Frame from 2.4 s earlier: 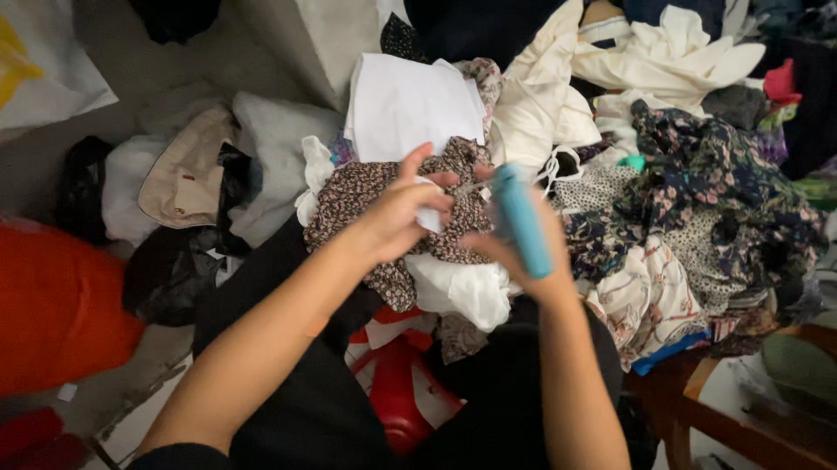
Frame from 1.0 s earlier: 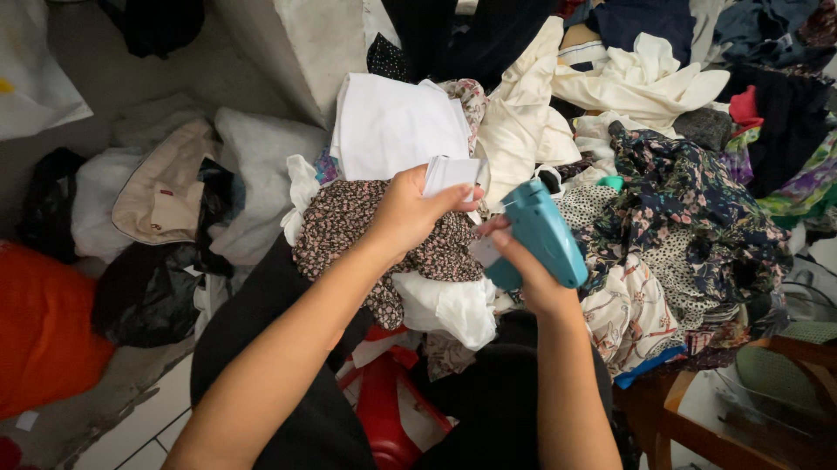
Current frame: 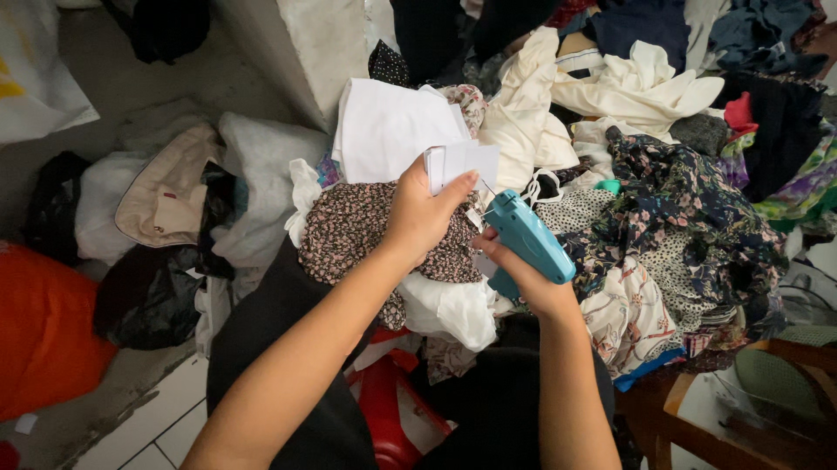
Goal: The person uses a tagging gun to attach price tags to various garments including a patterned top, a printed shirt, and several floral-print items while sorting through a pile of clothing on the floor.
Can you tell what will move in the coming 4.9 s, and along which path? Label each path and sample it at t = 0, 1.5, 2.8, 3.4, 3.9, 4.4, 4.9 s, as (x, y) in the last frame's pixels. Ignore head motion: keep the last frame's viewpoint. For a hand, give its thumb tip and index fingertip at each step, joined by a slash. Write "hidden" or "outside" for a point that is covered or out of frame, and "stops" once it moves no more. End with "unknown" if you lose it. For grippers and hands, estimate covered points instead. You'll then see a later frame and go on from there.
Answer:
blue tagging gun: (526, 238) (522, 241) (630, 265) (666, 283) (607, 280) (538, 274) (540, 272)
stack of white price tags: (451, 167) (445, 167) (491, 173) (472, 205) (471, 219) (461, 197) (482, 202)
single white price tag: (479, 164) (477, 161) (642, 209) (677, 222) (597, 220) (499, 227) (510, 220)
brown ditsy floral top: (369, 238) (369, 238) (369, 238) (398, 228) (464, 262) (414, 257) (430, 252)
left hand: (473, 172)/(471, 167) (468, 171)/(459, 153) (510, 181)/(506, 170) (462, 205)/(473, 199) (494, 243)/(490, 245) (486, 205)/(486, 198) (510, 210)/(508, 202)
right hand: (472, 243)/(479, 238) (469, 243)/(476, 238) (590, 247)/(592, 241) (622, 257)/(622, 250) (557, 266)/(558, 257) (488, 269)/(492, 267) (499, 257)/(501, 255)

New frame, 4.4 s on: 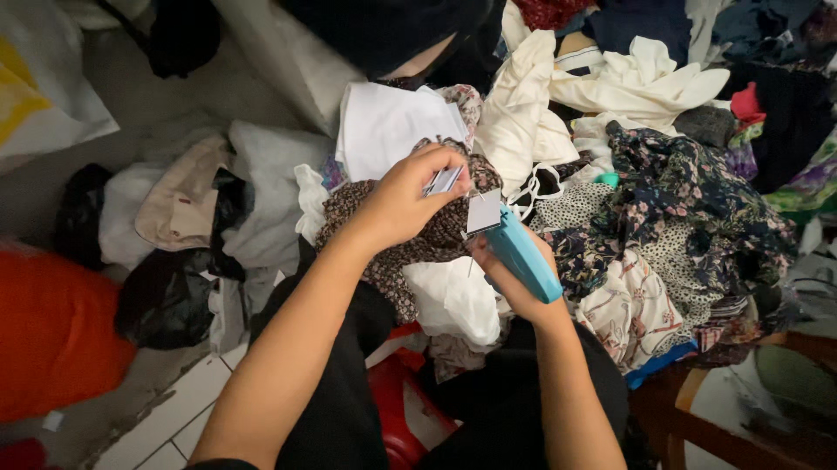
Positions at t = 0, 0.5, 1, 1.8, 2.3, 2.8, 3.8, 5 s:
blue tagging gun: (523, 255) (525, 253) (536, 257) (542, 251) (571, 254) (540, 237) (679, 256) (666, 254)
stack of white price tags: (443, 180) (462, 183) (507, 213) (518, 215) (442, 131) (458, 151) (422, 104) (472, 159)
single white price tag: (484, 210) (495, 204) (525, 208) (553, 194) (475, 106) (523, 149) (540, 220) hidden
brown ditsy floral top: (399, 238) (417, 231) (427, 217) (412, 226) (436, 217) (466, 234) (485, 202) (492, 251)
left hand: (467, 187)/(467, 180) (488, 190)/(486, 182) (509, 193)/(529, 189) (516, 201)/(530, 200) (459, 128)/(461, 127) (490, 151)/(494, 154) (452, 110)/(440, 120) (473, 167)/(474, 172)
right hand: (474, 252)/(478, 249) (485, 240)/(487, 237) (515, 231)/(523, 225) (568, 225)/(506, 253) (578, 234)/(511, 242) (545, 209)/(511, 220) (717, 231)/(639, 237) (720, 256)/(666, 225)

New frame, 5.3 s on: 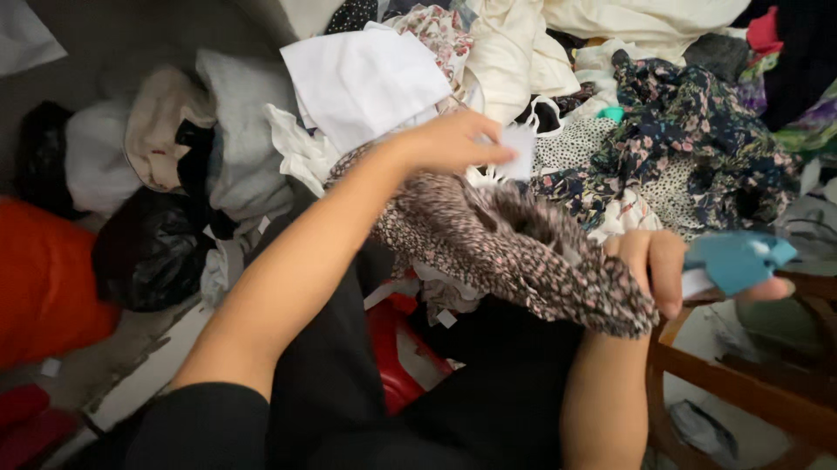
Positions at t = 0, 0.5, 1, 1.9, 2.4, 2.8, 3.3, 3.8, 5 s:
blue tagging gun: (732, 261) (756, 264) (737, 227) (583, 175) (479, 118) outside outside (573, 162) outside
stack of white price tags: (514, 151) (530, 188) (520, 197) (371, 74) outside (283, 7) (381, 53) (438, 81) (605, 142)
single white price tag: hidden hidden hidden (455, 119) (348, 69) (415, 103) (464, 128) (495, 144) hidden
brown ditsy floral top: (490, 242) (499, 253) (489, 241) (411, 147) (339, 113) outside outside (449, 186) (748, 171)
left hand: (511, 156)/(501, 168) (532, 210)/(524, 211) (512, 212)/(507, 216) outside outside outside outside (475, 33)/(466, 57) (638, 139)/(635, 108)
right hand: (700, 281)/(667, 306) (682, 319)/(694, 320) (744, 289)/(685, 292) (616, 172)/(548, 169) (473, 80)/(421, 83) outside outside (585, 142)/(540, 105) outside

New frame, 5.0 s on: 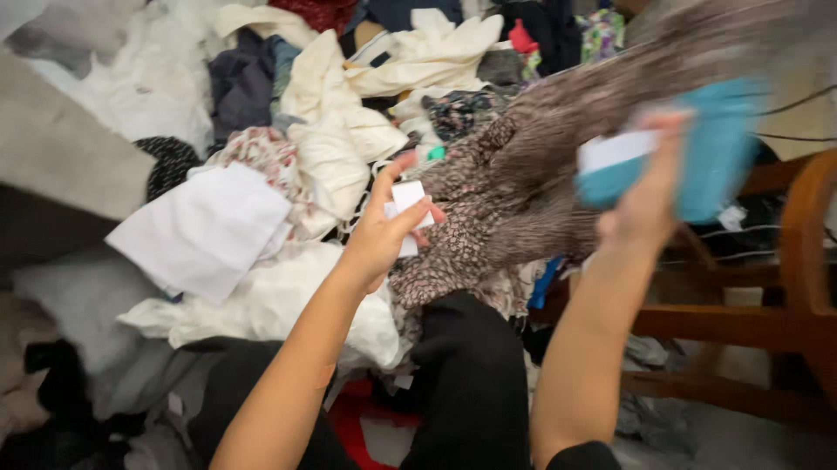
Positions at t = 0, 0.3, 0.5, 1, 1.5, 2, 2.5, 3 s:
blue tagging gun: (687, 154) (556, 251) (535, 289) (813, 399) outside outside outside outside
stack of white price tags: (409, 211) (454, 235) (453, 229) outside hidden hidden hidden hidden
brown ditsy floral top: (530, 176) (511, 183) stops
left hand: (429, 201)/(418, 176) (477, 222)/(486, 214) (484, 227)/(481, 228) outside outside outside outside outside
right hand: (694, 150)/(675, 135) (569, 223)/(540, 223) (565, 268)/(534, 262) (797, 376)/(757, 349) outside outside outside outside

